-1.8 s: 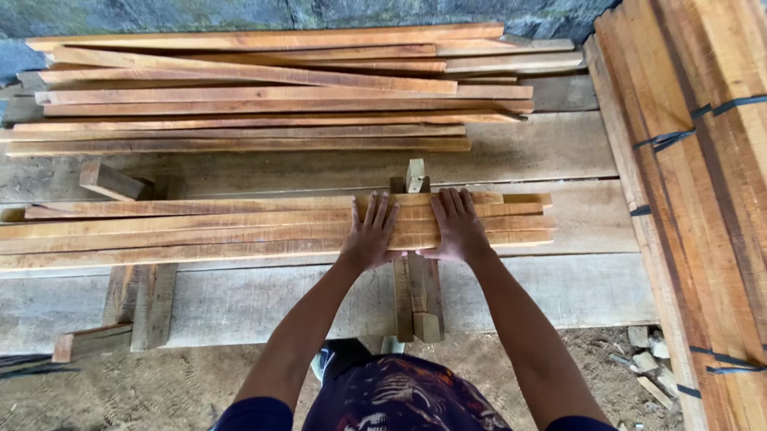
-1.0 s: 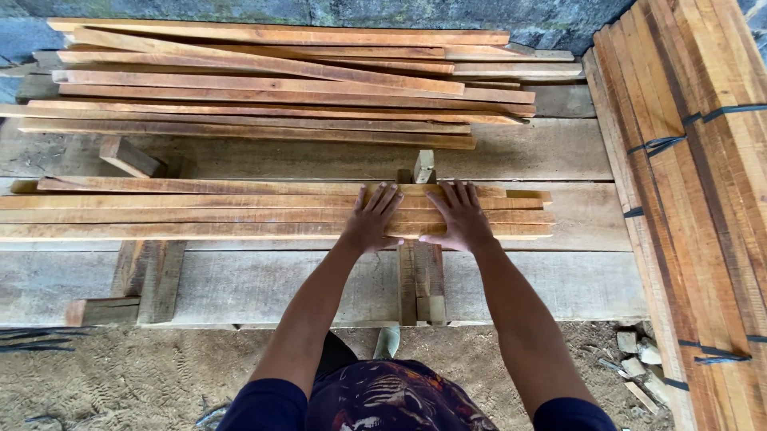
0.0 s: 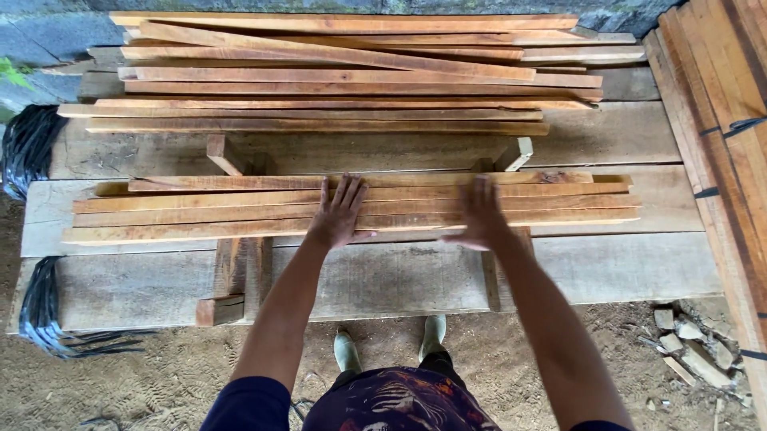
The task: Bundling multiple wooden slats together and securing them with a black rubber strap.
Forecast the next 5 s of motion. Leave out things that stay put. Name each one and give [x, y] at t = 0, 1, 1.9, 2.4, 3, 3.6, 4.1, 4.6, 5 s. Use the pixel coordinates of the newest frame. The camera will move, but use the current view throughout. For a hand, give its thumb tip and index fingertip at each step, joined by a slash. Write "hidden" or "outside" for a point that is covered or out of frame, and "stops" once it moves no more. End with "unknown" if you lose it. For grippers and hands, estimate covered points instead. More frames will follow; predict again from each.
left hand: [371, 233]/[366, 186] [308, 242]/[305, 191] [304, 244]/[304, 188] [307, 241]/[305, 187] [225, 248]/[215, 195] [223, 249]/[212, 193] [222, 248]/[211, 190] [211, 243]/[185, 195] [130, 247]/[94, 226]
right hand: [440, 245]/[456, 182] [390, 242]/[390, 185] [385, 239]/[387, 183] [371, 242]/[390, 181] [285, 247]/[291, 186] [274, 249]/[278, 188] [274, 243]/[261, 200] [269, 244]/[260, 217] [272, 244]/[259, 217]

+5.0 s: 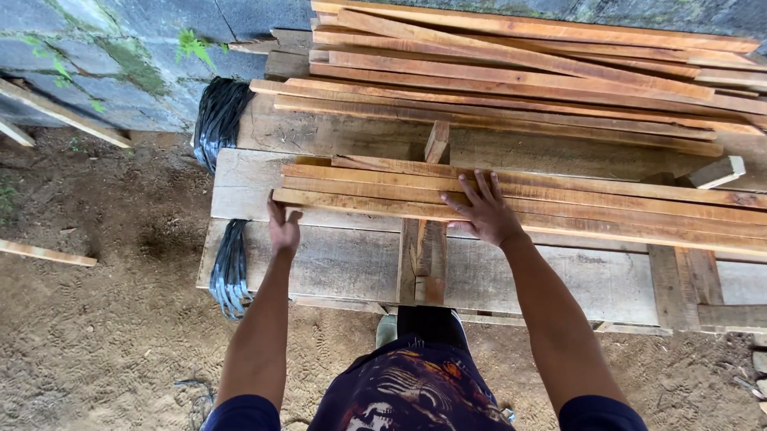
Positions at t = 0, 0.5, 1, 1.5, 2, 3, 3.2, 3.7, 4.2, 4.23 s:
long pale wooden slat: [530, 224] [538, 225] [550, 224] stops
long orange-brown wooden slat: [533, 207] [533, 207] [533, 207] [533, 207] [533, 207] [533, 207] [533, 207] [532, 201] [561, 203] [561, 204]
left hand: [303, 212]/[275, 189] [305, 218]/[284, 189] [325, 217]/[310, 191] [328, 220]/[310, 188] [323, 219]/[306, 193] [295, 208]/[276, 189] [291, 204]/[286, 180] [289, 188]/[288, 169] [302, 216]/[294, 181] [305, 217]/[299, 181]
right hand: [449, 226]/[442, 198] [461, 228]/[455, 203] [459, 224]/[449, 203] [457, 224]/[447, 205] [453, 222]/[442, 202] [458, 206]/[456, 197] [451, 203]/[452, 188] [444, 202]/[443, 183] [479, 206]/[478, 187] [479, 206]/[478, 187]

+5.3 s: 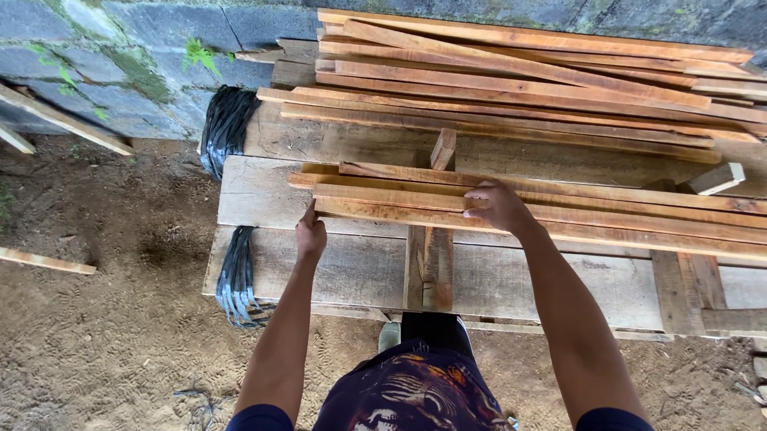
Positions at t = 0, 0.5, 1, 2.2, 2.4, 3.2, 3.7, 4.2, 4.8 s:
long golden wooden slat: [538, 200] [538, 200] [538, 200] [538, 200] [538, 200] [540, 195] [553, 196] stops
left hand: [319, 225]/[318, 196] [320, 206]/[316, 194] [308, 193]/[311, 199] [312, 200]/[313, 186] [316, 200]/[316, 184] [301, 198]/[291, 175] [315, 197]/[315, 174] [319, 194]/[322, 177] [318, 194]/[320, 180]
right hand: [470, 216]/[467, 197] [452, 209]/[457, 195] [451, 211]/[457, 200] [440, 223]/[442, 204] [439, 219]/[435, 199] [450, 194]/[452, 182] [476, 196]/[482, 185] [478, 198]/[482, 186] [474, 196]/[476, 185]

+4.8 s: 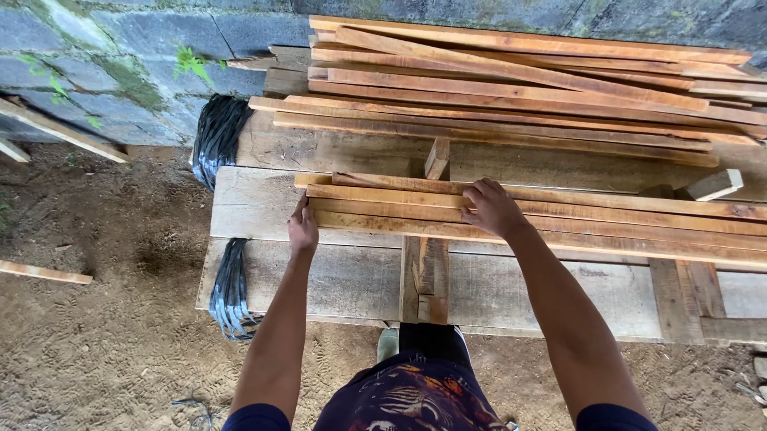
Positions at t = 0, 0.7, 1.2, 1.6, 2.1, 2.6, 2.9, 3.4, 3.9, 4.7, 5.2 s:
shorter wooden slat with dark knot: [549, 195] [549, 195] [544, 198] [544, 194] [529, 193] stops
left hand: [309, 207]/[310, 193] [295, 192]/[289, 184] [286, 192]/[289, 179] [289, 189]/[295, 175] [305, 192]/[311, 181] [309, 190]/[312, 182] [313, 190]/[316, 188] [308, 190]/[311, 183] [307, 189]/[309, 181] [309, 193]/[311, 178] [312, 195]/[314, 181]
right hand: [466, 208]/[467, 197] [470, 197]/[480, 188] [473, 197]/[479, 188] [469, 199]/[475, 183] [449, 199]/[454, 183] stops

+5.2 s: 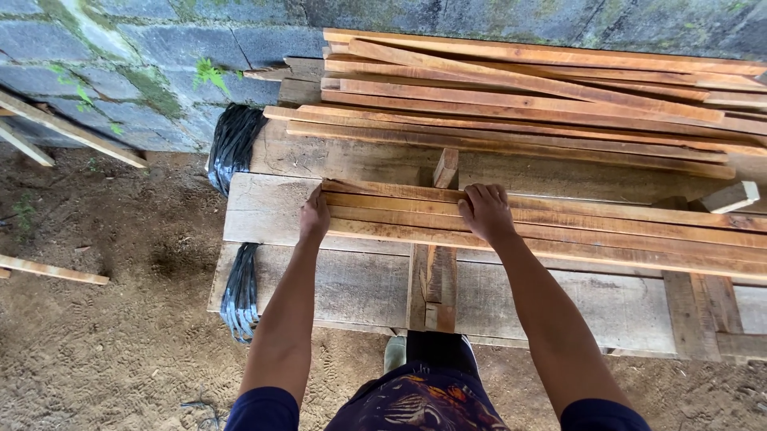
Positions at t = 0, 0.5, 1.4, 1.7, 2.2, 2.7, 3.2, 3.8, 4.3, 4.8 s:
long pale wooden slat: [557, 249] [557, 249] [557, 249] [557, 249] [557, 249] [557, 249] [557, 249] [566, 245] [567, 273] [561, 289]
left hand: [326, 200]/[328, 186] [410, 244]/[407, 187] [456, 253]/[470, 203] [459, 253]/[467, 201] [444, 248]/[452, 193] [515, 252]/[525, 198] [505, 250]/[515, 196] [463, 239]/[505, 204] [463, 267]/[490, 241] [478, 277]/[487, 278]
right hand: [462, 203]/[466, 190] [456, 249]/[468, 194] [460, 247]/[475, 197] [467, 251]/[475, 200] [603, 265]/[629, 210] [606, 259]/[636, 211] [621, 239]/[640, 211] [639, 249]/[647, 218] [649, 280]/[651, 253] [638, 295]/[640, 296]

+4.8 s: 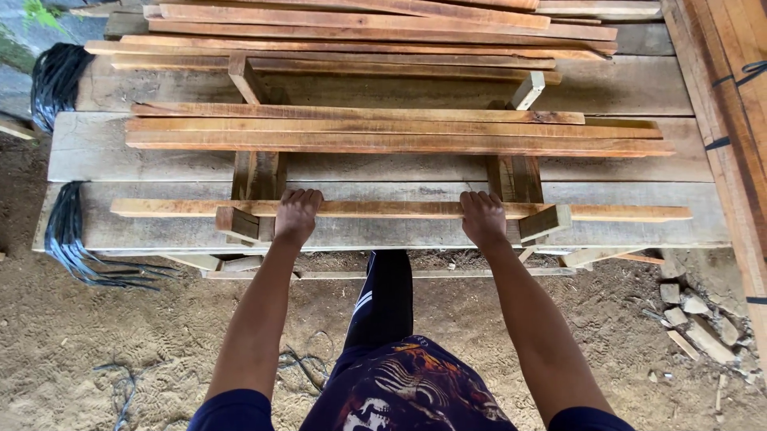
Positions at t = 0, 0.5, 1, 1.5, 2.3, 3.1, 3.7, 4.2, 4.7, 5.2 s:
long orange-brown wooden slat: [400, 142] [400, 142] [400, 142] [400, 142] [393, 142] [398, 149] [400, 161] [403, 181] [402, 192] [408, 189]
left hand: [309, 203]/[316, 203] [365, 222]/[368, 209] [310, 215]/[310, 197] [326, 220]/[302, 208] [303, 137]/[305, 150] [315, 155]/[299, 142] [312, 172]/[310, 155] [329, 182]/[312, 183] [362, 226]/[349, 194] [295, 219]/[288, 190]
right hand: [469, 207]/[468, 206] [413, 223]/[416, 206] [471, 216]/[469, 204] [444, 205]/[460, 205] [473, 137]/[478, 149] [465, 148]/[475, 165] [456, 171]/[454, 158] [446, 182]/[459, 178] [407, 224]/[416, 187] [480, 219]/[478, 186]

